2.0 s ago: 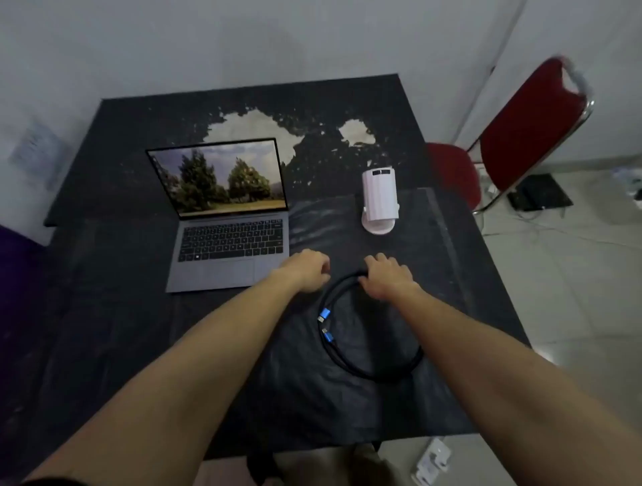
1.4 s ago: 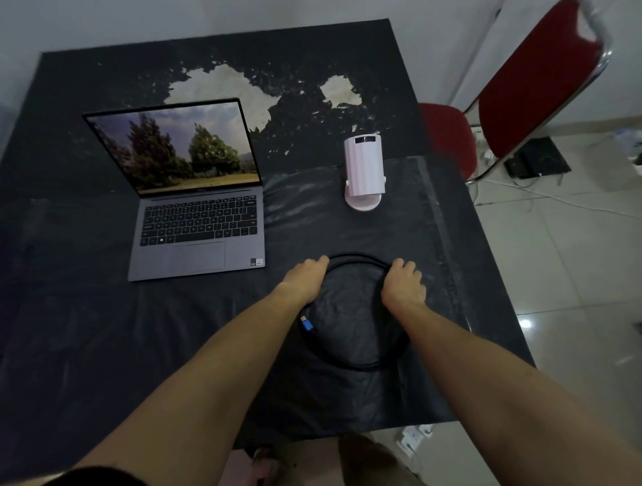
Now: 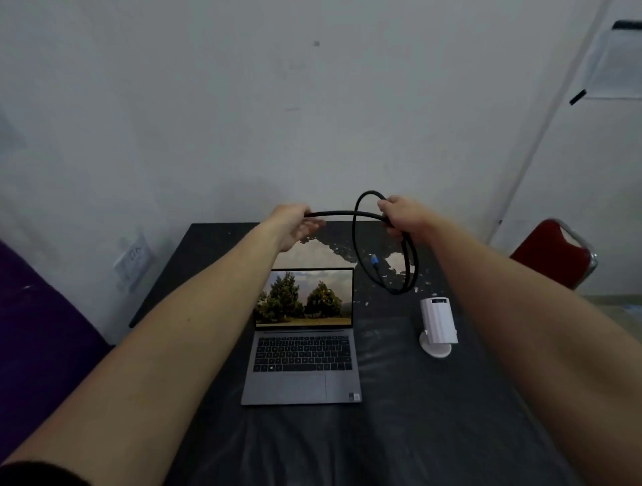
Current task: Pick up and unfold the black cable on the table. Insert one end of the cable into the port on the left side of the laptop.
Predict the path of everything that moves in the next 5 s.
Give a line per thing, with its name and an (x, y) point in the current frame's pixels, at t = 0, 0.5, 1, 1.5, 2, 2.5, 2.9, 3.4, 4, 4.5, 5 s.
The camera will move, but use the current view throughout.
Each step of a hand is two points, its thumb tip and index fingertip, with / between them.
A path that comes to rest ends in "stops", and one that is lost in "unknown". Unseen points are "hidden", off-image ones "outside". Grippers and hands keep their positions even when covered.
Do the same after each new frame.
black cable with blue connectors: (369, 215) (334, 207) (316, 249) (298, 249) (270, 249) (218, 307) (214, 278) (208, 285) (217, 320) stops
left hand: (309, 216)/(313, 218) (299, 209)/(286, 189) (251, 237)/(240, 216) (234, 256)/(240, 257) (211, 259)/(213, 253) (219, 269)/(212, 278) (231, 306)/(231, 301) (252, 311)/(257, 298) (252, 344)/(252, 342) (241, 351)/(242, 347) (238, 355)/(240, 352)
right hand: (381, 202)/(382, 214) (350, 200)/(351, 206) (338, 228)/(339, 233) (312, 262)/(312, 264) (300, 259)/(297, 259) (289, 290)/(285, 284) (299, 329)/(296, 321) (308, 342)/(304, 332) (339, 358)/(350, 342) stops

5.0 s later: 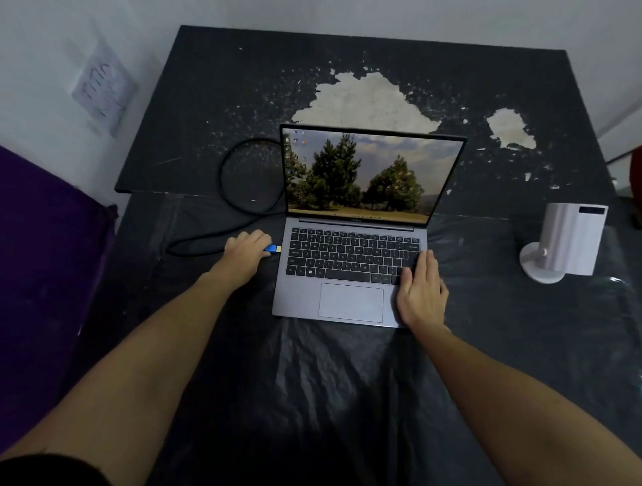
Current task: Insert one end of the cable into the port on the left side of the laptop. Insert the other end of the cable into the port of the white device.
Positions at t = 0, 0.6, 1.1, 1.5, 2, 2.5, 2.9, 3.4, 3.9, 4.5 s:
black cable with blue connectors: (233, 205) (231, 206) (231, 205) (230, 204) (233, 206) (259, 215) (221, 167) (228, 133) (334, 98) (384, 81)
left hand: (265, 249)/(267, 244) (268, 246)/(267, 241) (268, 242)/(270, 237) (273, 240)/(275, 236) (273, 245)/(274, 239) (241, 193)/(243, 187) (245, 200)/(244, 197) (235, 165)/(229, 165) outside outside
right hand: (409, 269)/(424, 252) (409, 270)/(424, 253) (409, 269)/(424, 253) (409, 269)/(424, 253) (411, 268)/(425, 251) (358, 205)/(355, 189) (287, 159)/(284, 148) (266, 110)/(265, 99) (356, 12)/(356, 24) (470, 4)/(462, 32)

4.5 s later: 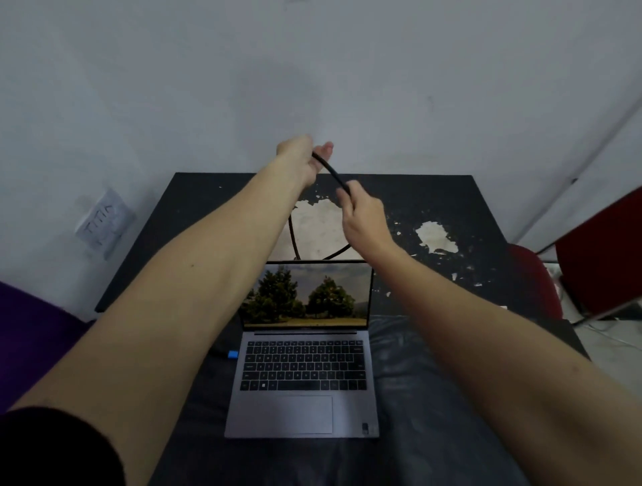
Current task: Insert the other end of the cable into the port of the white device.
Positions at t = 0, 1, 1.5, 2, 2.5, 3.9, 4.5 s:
black cable with blue connectors: (294, 235) (400, 234) (398, 294) (416, 397) (475, 443) (489, 463) (482, 460)
left hand: (308, 141)/(311, 143) (368, 238)/(375, 243) (416, 315)/(421, 291) (447, 337)/(443, 348) (514, 358)/(527, 371) (502, 315)/(474, 323) (498, 310)/(476, 322)
right hand: (342, 192)/(341, 205) (506, 205)/(491, 204) (538, 229)/(522, 225) (508, 347)/(492, 344) (546, 364)/(527, 369) (519, 367)/(513, 372) (511, 359)/(506, 368)

